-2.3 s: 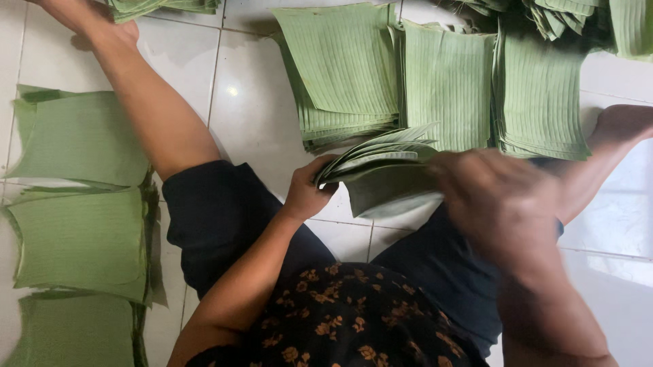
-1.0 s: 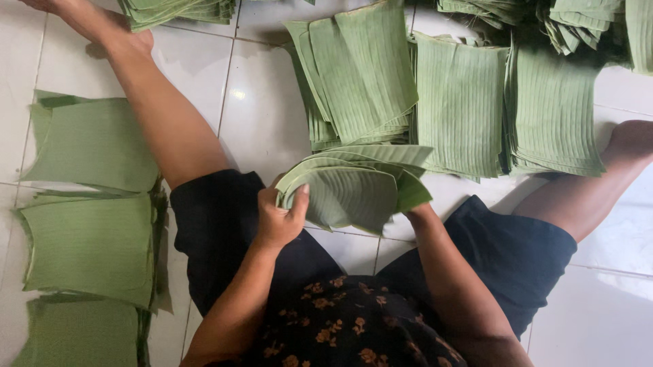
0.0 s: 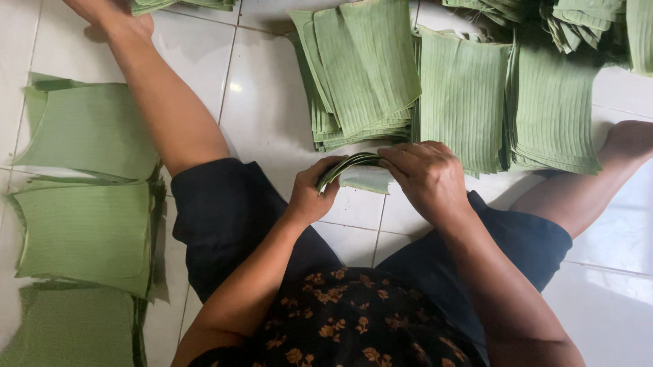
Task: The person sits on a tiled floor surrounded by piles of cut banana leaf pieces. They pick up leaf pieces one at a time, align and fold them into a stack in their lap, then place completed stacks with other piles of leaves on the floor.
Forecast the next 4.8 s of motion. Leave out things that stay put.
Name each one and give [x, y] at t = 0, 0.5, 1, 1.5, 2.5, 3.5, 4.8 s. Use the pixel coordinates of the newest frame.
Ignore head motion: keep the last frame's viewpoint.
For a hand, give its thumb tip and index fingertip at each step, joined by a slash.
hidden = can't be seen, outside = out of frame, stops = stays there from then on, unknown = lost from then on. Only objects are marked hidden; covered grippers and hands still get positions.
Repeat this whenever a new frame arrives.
bundle of banana leaf pieces: [357, 166] [357, 171] [353, 171] [356, 178] [371, 219] [357, 177] [393, 176]
broad banana leaf pieces: hidden hidden [385, 178] [371, 109] [361, 61] stops
left hand: [337, 177]/[344, 158] [340, 180]/[345, 158] [343, 182]/[347, 163] [333, 178]/[339, 163] [337, 200]/[343, 191] [341, 153]/[341, 154] [347, 173]/[352, 162]
right hand: [384, 164]/[382, 150] [381, 169]/[378, 159] [428, 181]/[424, 174] unknown

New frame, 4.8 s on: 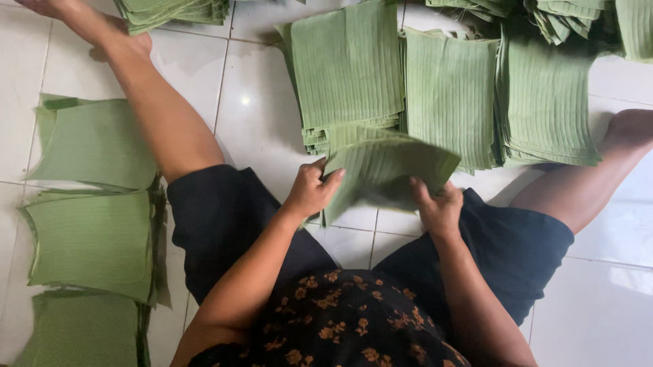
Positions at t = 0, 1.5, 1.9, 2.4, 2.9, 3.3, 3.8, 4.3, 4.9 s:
bundle of banana leaf pieces: [386, 173] [384, 180] [455, 199] [509, 281] [371, 186] [459, 132] [387, 156] [342, 161] [81, 238]
pointed banana leaf piece: hidden hidden hidden [365, 167] [351, 153] stops
left hand: [339, 173]/[344, 162] [357, 195]/[357, 163] [360, 181]/[364, 160] [337, 162]/[333, 156] [319, 153]/[367, 163] [357, 192]/[363, 147] [348, 178]/[352, 169] [279, 181]/[279, 171] [95, 262]/[89, 259]
right hand: [411, 181]/[416, 170] [432, 185]/[430, 182] [545, 190]/[541, 190] [512, 218]/[517, 219] [439, 188]/[434, 184] [534, 128]/[559, 105] [424, 174]/[419, 166] [383, 176]/[386, 172] [339, 236]/[333, 199]

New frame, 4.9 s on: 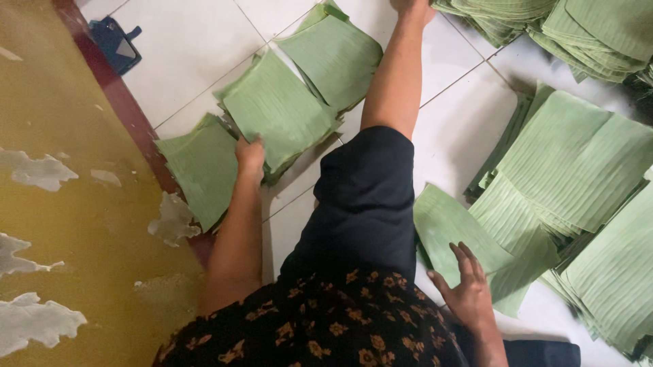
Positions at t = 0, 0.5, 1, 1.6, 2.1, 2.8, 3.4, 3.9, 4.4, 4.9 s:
bundle of banana leaf pieces: [278, 110] [281, 124] stops
pointed banana leaf piece: [515, 229] [515, 229] [515, 229] [515, 229] hidden hidden hidden [529, 199] [516, 213] [512, 232]
thin bunch of small banana leaf pieces: [454, 232] [454, 232] [463, 251] [450, 247] [471, 270] [487, 268] [517, 269] [507, 274] [508, 273] [487, 278]
left hand: [258, 130]/[255, 124] [275, 137]/[256, 123] [430, 204]/[426, 190] [426, 198]/[429, 181] [454, 235]/[444, 204] [449, 238]/[457, 231] [457, 237]/[472, 227] [457, 239]/[463, 235] [477, 224]/[486, 223] [512, 188]/[509, 190]
right hand: [432, 273]/[455, 244] [422, 268]/[432, 246] [501, 285]/[507, 279] [466, 251]/[472, 251] [486, 272]/[501, 275] [493, 281]/[503, 273] [500, 285]/[502, 277] [521, 290]/[523, 278] [497, 289]/[493, 283] [485, 286]/[481, 280]

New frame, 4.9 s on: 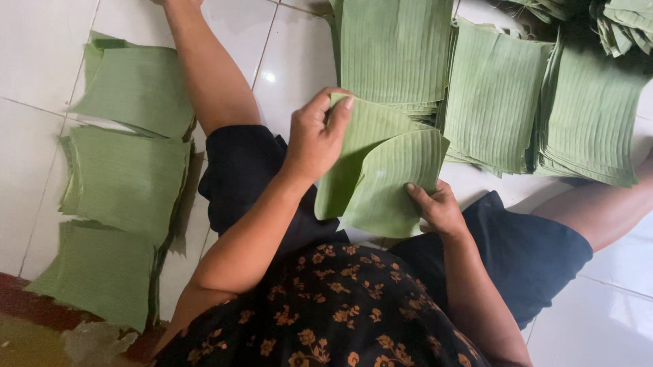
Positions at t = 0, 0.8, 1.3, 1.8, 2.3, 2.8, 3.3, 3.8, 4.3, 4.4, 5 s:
pointed banana leaf piece: [357, 143] [123, 146] [143, 173] [82, 180] [82, 180] hidden hidden hidden hidden hidden hidden
pale banana leaf piece: hidden [382, 107] [367, 80] [287, 100] [209, 134] [145, 168] [122, 170] stops
thin bunch of small banana leaf pieces: [398, 183] [402, 167] [395, 140] [350, 153] [301, 192] [301, 190] [294, 176] [88, 227] [96, 258] stops
left hand: [348, 99]/[350, 101] outside/[1, 125] [39, 169]/[19, 167] [238, 140]/[262, 121] [165, 141]/[171, 136] [91, 184]/[90, 186] [234, 187]/[216, 158] [75, 248]/[74, 247] [83, 276]/[76, 277] [99, 267]/[88, 264] [186, 200]/[149, 179]
right hand: [411, 187]/[407, 184] [422, 173]/[422, 170] [416, 156]/[418, 149] [371, 157]/[369, 148] [328, 186]/[326, 180] [325, 185]/[325, 181] [320, 174]/[319, 168] [346, 174]/[345, 165] [356, 184]/[353, 171] [355, 188]/[351, 174] [360, 178]/[357, 165]

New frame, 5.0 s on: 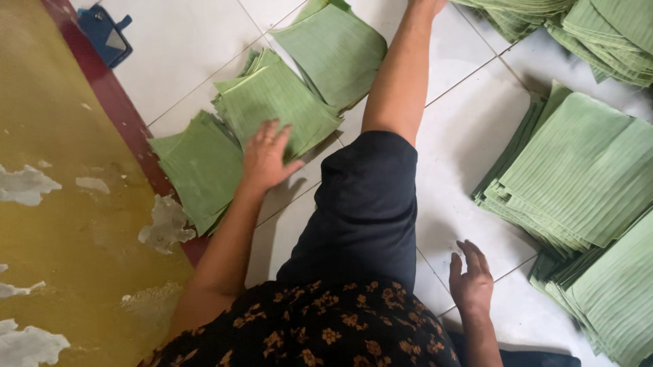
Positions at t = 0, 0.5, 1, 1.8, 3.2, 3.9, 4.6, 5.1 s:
thick stack of banana leaf pieces: hidden hidden hidden outside hidden [551, 247] [515, 292] [495, 285]
left hand: [295, 162]/[282, 126] [301, 154]/[297, 111] [331, 122]/[313, 75] [575, 76]/outside unknown
right hand: [455, 255]/[460, 242] [458, 256]/[473, 239] [456, 253]/[474, 238] [457, 246]/[475, 232] [456, 246]/[472, 232] [553, 297]/[589, 294] [509, 322]/[538, 312] [551, 308]/[572, 294]

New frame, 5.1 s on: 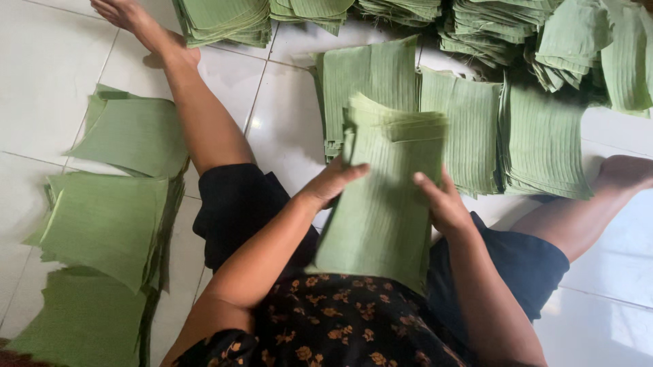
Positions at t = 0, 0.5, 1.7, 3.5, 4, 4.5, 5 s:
thick stack of banana leaf pieces: [386, 194] [388, 168] [382, 165] [346, 141] [346, 141] [352, 144] [347, 140]
sheaf of long banana leaf pieces: hidden hidden hidden hidden [563, 146] [552, 131] [552, 131]
single rectangular banana leaf piece: hidden hidden hidden [436, 184] [436, 184] [436, 184] [454, 183]
left hand: [361, 169]/[362, 152] [354, 178]/[352, 152] [356, 188]/[343, 143] [324, 164]/[321, 158] [324, 164]/[323, 159] [327, 167]/[326, 159] [313, 158]/[310, 150]
right hand: [420, 178]/[427, 158] [409, 185]/[411, 168] [392, 151]/[395, 147] unknown

